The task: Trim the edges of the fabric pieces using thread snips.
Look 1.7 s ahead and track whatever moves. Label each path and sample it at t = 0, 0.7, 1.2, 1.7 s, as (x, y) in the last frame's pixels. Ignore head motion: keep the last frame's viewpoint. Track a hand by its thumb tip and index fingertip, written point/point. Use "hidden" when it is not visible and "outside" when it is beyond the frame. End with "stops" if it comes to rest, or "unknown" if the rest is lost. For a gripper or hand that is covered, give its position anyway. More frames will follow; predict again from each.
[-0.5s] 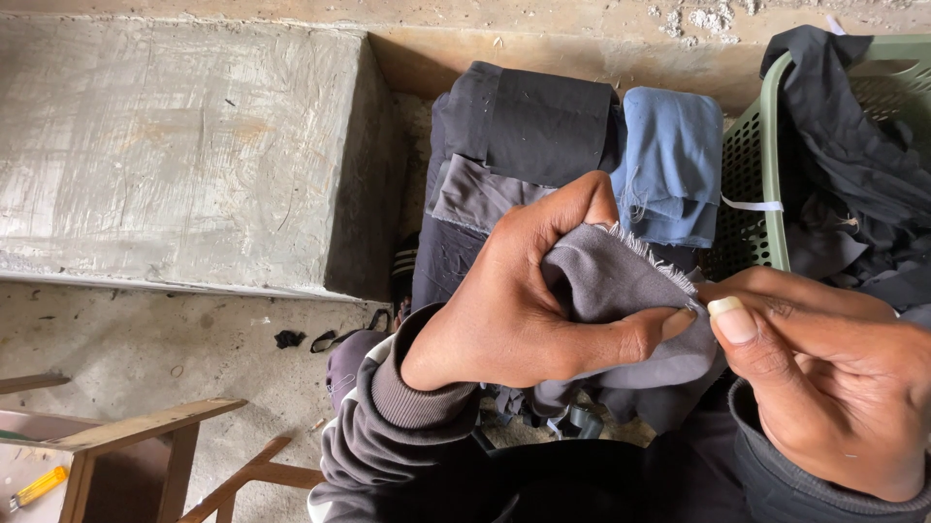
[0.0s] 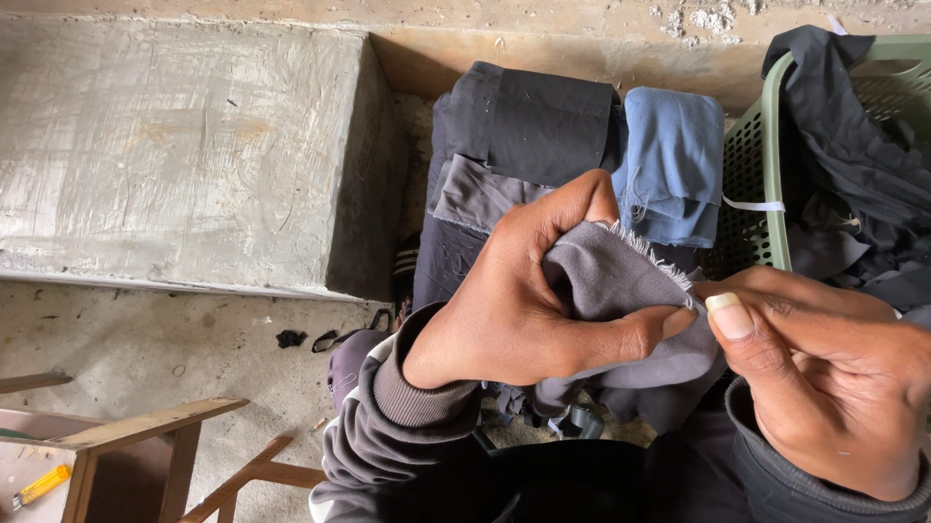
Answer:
left hand: (680, 315)/(588, 270) (686, 316)/(605, 274) (684, 313)/(611, 268) (686, 313)/(619, 271)
right hand: (719, 301)/(734, 360) (730, 299)/(736, 359) (725, 286)/(758, 370) (721, 289)/(770, 376)

